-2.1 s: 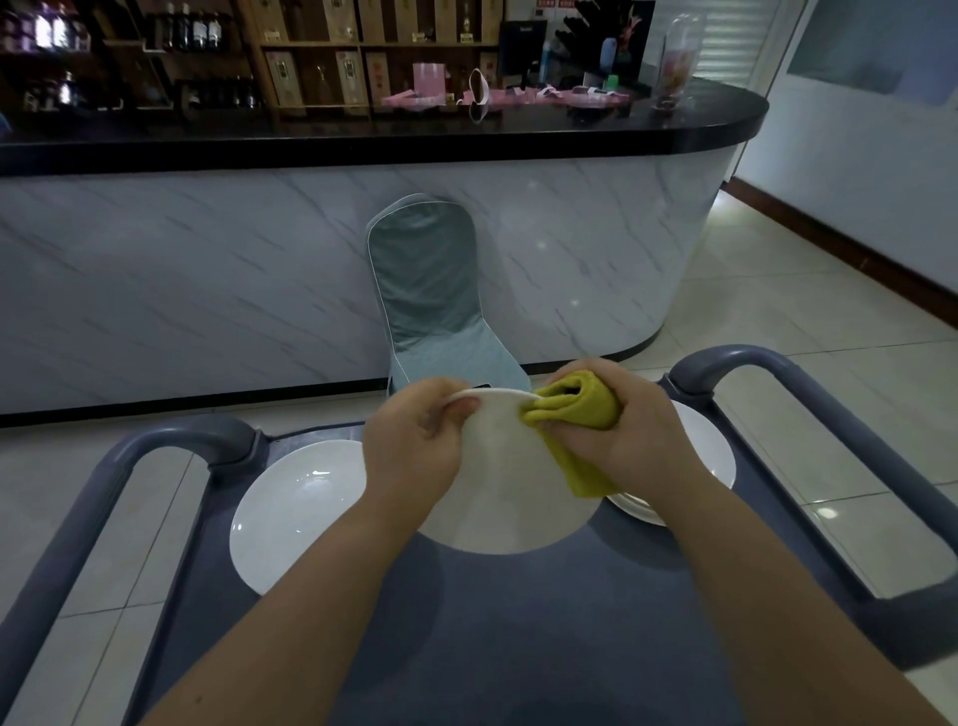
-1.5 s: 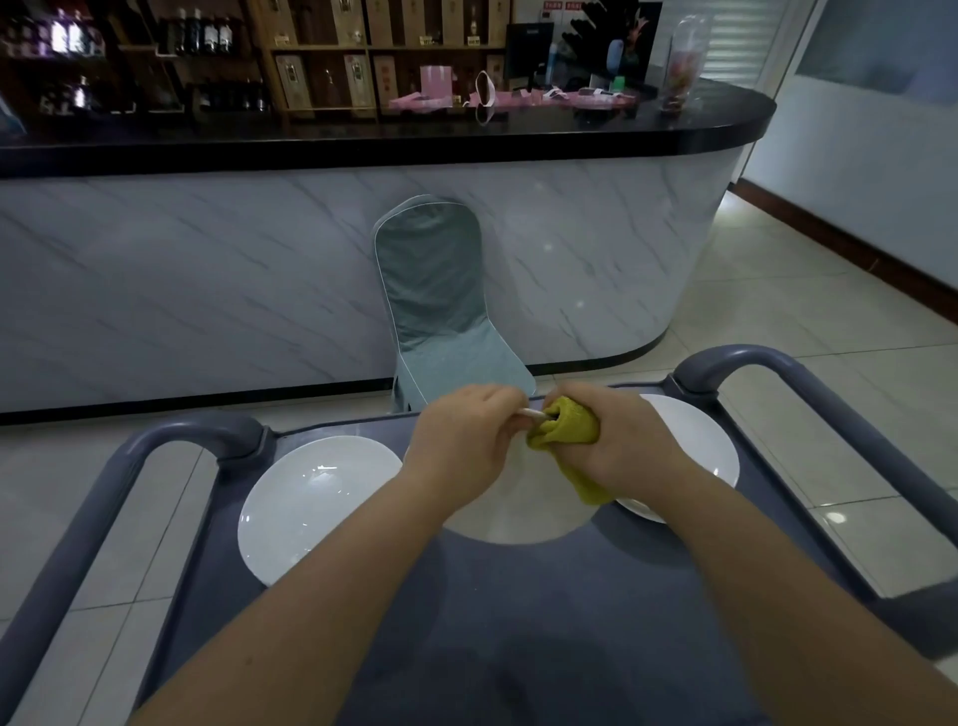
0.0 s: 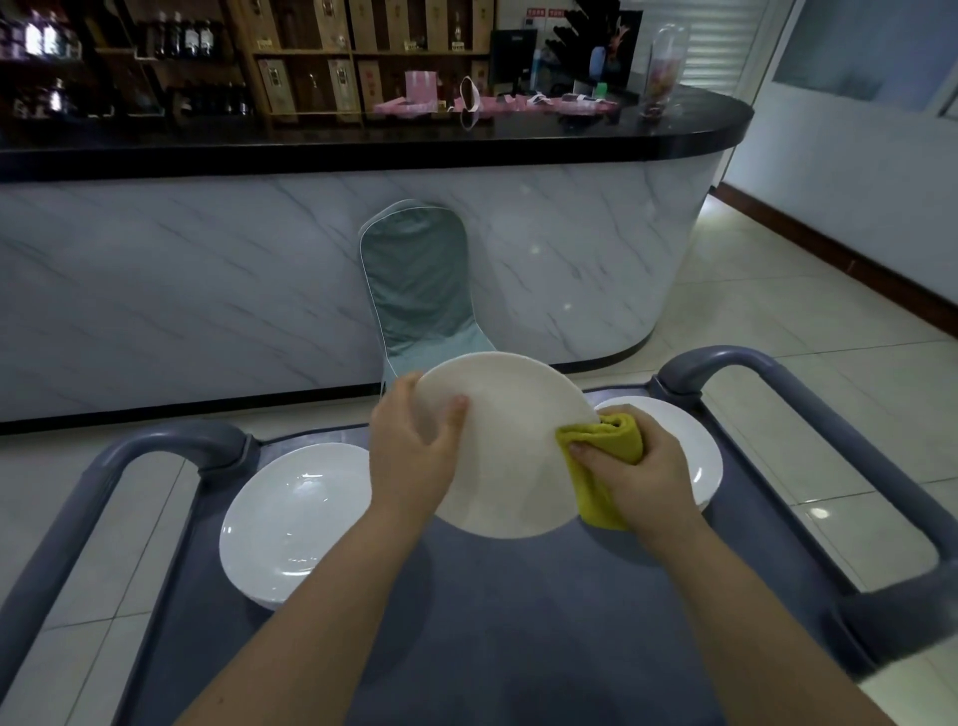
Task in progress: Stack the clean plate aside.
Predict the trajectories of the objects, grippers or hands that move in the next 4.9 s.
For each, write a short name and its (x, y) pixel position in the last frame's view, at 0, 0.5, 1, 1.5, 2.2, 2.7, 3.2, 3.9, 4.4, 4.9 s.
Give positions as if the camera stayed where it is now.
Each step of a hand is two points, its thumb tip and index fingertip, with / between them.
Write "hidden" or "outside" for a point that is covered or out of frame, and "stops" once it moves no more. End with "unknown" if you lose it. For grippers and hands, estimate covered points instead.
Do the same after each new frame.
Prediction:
yellow cloth: (599, 461) (591, 413) (563, 442) (587, 462) (600, 463) (561, 471) (608, 480) (480, 481) (598, 474) (499, 512)
white plate: (504, 445) (505, 447) (496, 488) (493, 441) (478, 447) (499, 482) (541, 498) (530, 520) (510, 490) (511, 456)
left hand: (459, 390)/(444, 382) (459, 368)/(464, 370) (529, 414)/(517, 420) (402, 400)/(419, 411) (441, 475)/(441, 452) (470, 525)/(458, 485) (508, 547)/(496, 496) (508, 555)/(501, 502) (469, 520)/(460, 482) (488, 499)/(482, 468)
right hand: (567, 445)/(585, 421) (554, 408)/(569, 383) (526, 442)/(539, 428) (555, 441)/(575, 417) (568, 448)/(595, 413) (553, 485)/(555, 440) (603, 494)/(605, 443) (491, 502)/(470, 452) (582, 474)/(590, 431) (499, 534)/(494, 483)

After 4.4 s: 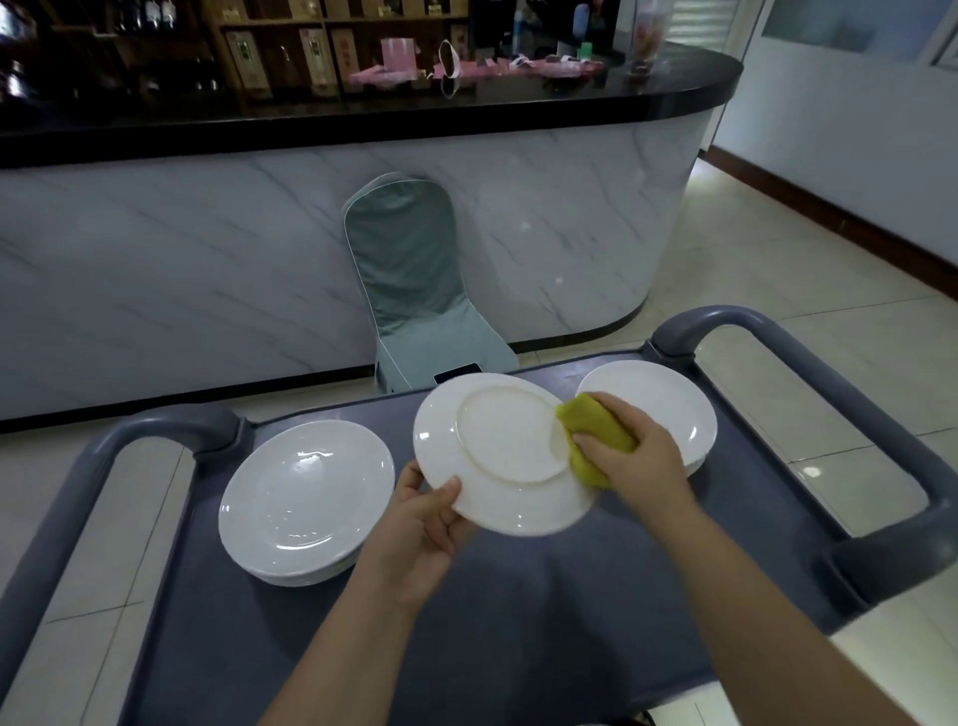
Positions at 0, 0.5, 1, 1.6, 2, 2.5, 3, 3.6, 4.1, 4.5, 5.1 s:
yellow cloth: (593, 434) (495, 475) (546, 384) (522, 404) (622, 364) (672, 385) (687, 457) (819, 457) (802, 452) (723, 439) (397, 494)
white plate: (506, 454) (505, 421) (537, 452) (526, 427) (574, 459) (592, 432) (618, 400) (656, 362) (652, 403) stops
left hand: (466, 484)/(456, 449) (484, 464)/(477, 434) (505, 480)/(495, 444) (505, 465)/(488, 423) (547, 484)/(539, 448) (552, 462)/(532, 422) (589, 423)/(585, 400) (652, 384)/(682, 354) (634, 470)/(665, 456) (631, 455)/(637, 438) (276, 558)/(265, 560)
right hand: (578, 435)/(584, 392) (496, 497)/(489, 446) (535, 386)/(540, 339) (516, 419)/(519, 367) (607, 369)/(617, 325) (654, 380)/(673, 345) (677, 465)/(697, 423) (800, 451)/(832, 414) (784, 449)/(812, 412) (709, 438)/(719, 397) (399, 506)/(384, 470)

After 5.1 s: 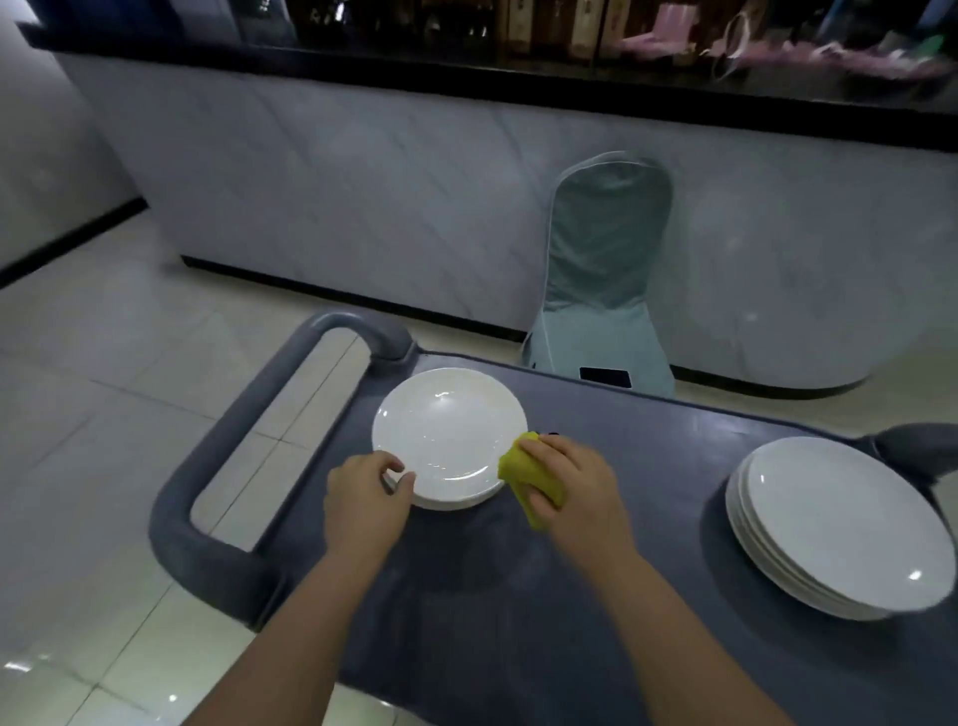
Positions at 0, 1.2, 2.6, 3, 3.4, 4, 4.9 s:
yellow cloth: (528, 475) (521, 439) (601, 409) (661, 479) (613, 508) (631, 452) (678, 482)
white plate with yellowish mark underneath: (449, 434) (400, 392) (568, 483) (588, 483) (590, 462) (537, 461) (597, 453)
left hand: (409, 475)/(401, 472) (360, 353)/(336, 319) (517, 543)/(538, 455) (534, 540)/(555, 445) (531, 502)/(552, 419) (578, 401)/(554, 406) (562, 389)/(565, 379)
right hand: (527, 486)/(525, 447) (512, 446)/(514, 401) (588, 423)/(604, 376) (646, 492)/(670, 445) (602, 528)/(612, 479) (624, 465)/(635, 378) (669, 441)/(692, 442)

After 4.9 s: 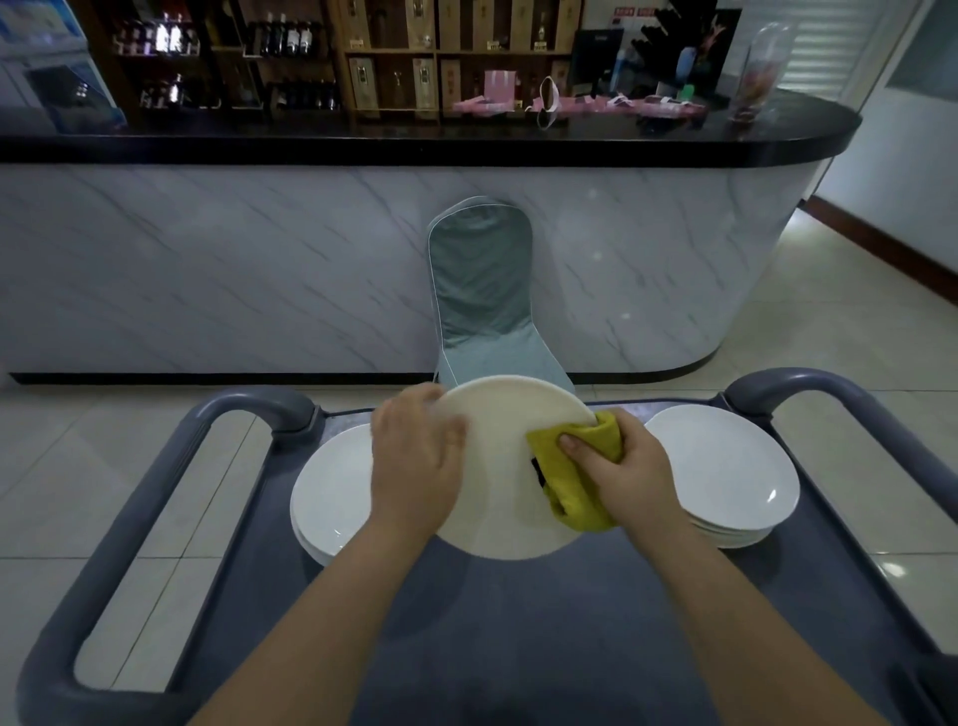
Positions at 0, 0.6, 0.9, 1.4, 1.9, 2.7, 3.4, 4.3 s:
yellow cloth: (575, 470) (609, 415) (591, 477) (647, 404) (612, 477) (657, 428) (525, 485) (581, 412)
white plate with yellowish mark underneath: (509, 467) (528, 395) (544, 484) (560, 379) (546, 451) (493, 420) (527, 468) (550, 462)
left hand: (459, 416)/(460, 406) (423, 325)/(438, 342) (514, 414)/(512, 406) (462, 317)/(476, 337) (481, 428)/(508, 452) (442, 477)/(447, 449) (480, 507)/(484, 487) (514, 506)/(511, 484)
right hand: (559, 437)/(577, 432) (586, 380)/(610, 365) (577, 449)/(595, 441) (627, 363)/(653, 351) (602, 463)/(613, 448) (647, 398)/(670, 377) (519, 513)/(516, 455) (570, 428)/(578, 393)

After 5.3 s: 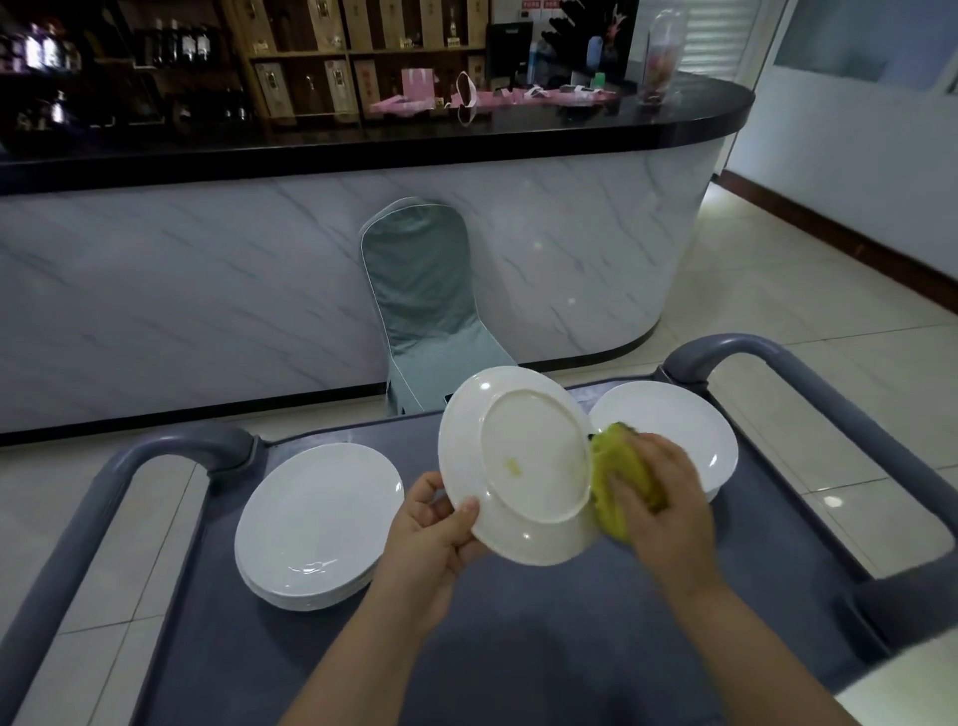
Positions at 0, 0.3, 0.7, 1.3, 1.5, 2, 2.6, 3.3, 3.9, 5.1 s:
yellow cloth: (620, 477) (594, 411) (457, 459) (615, 428) (583, 366) (504, 393) (548, 465) (547, 465) (786, 440) (666, 436)
white plate with yellowish mark underneath: (519, 466) (524, 459) (512, 452) (519, 457) (545, 467) (523, 476) (488, 414) (532, 434) (636, 388) (662, 441)
left hand: (477, 505)/(472, 482) (491, 504)/(482, 478) (465, 506)/(469, 457) (463, 495)/(459, 461) (491, 504)/(486, 470) (490, 502)/(475, 475) (434, 448)/(435, 426) (480, 461)/(481, 436) (619, 385)/(625, 366) (608, 492)/(604, 469)
right hand: (610, 475)/(617, 433) (575, 394)/(575, 369) (462, 480)/(446, 445) (609, 442)/(604, 406) (571, 372)/(573, 342) (493, 413)/(494, 365) (552, 491)/(538, 451) (551, 485)/(542, 453) (782, 455)/(780, 421) (671, 457)/(657, 419)

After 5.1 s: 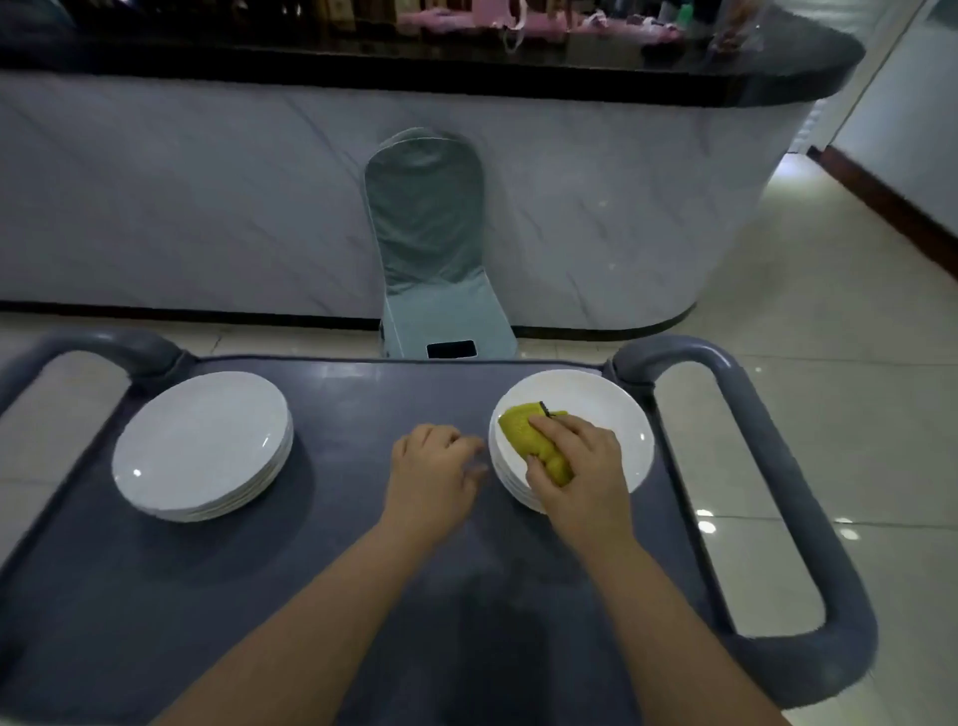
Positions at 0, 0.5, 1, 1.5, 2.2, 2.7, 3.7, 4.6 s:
yellow cloth: (534, 437) (247, 451) (229, 448) (239, 436) (201, 436) (333, 420) (424, 405) (331, 445)
white plate: (201, 442) (201, 442) (215, 441) (144, 439) (151, 461) (284, 503) (406, 500) (310, 543)
left hand: (472, 480)/(474, 455) (139, 488)/(125, 488) (142, 474)/(103, 505) (61, 428)/(31, 440) (50, 506)/(71, 453) (202, 574)/(211, 496) (360, 587)/(362, 497) (263, 472)/(257, 496)
right hand: (530, 460)/(532, 417) (255, 471)/(247, 436) (230, 469)/(225, 432) (237, 456)/(235, 418) (189, 449)/(190, 413) (329, 436)/(336, 409) (422, 427)/(419, 390) (334, 504)/(310, 390)

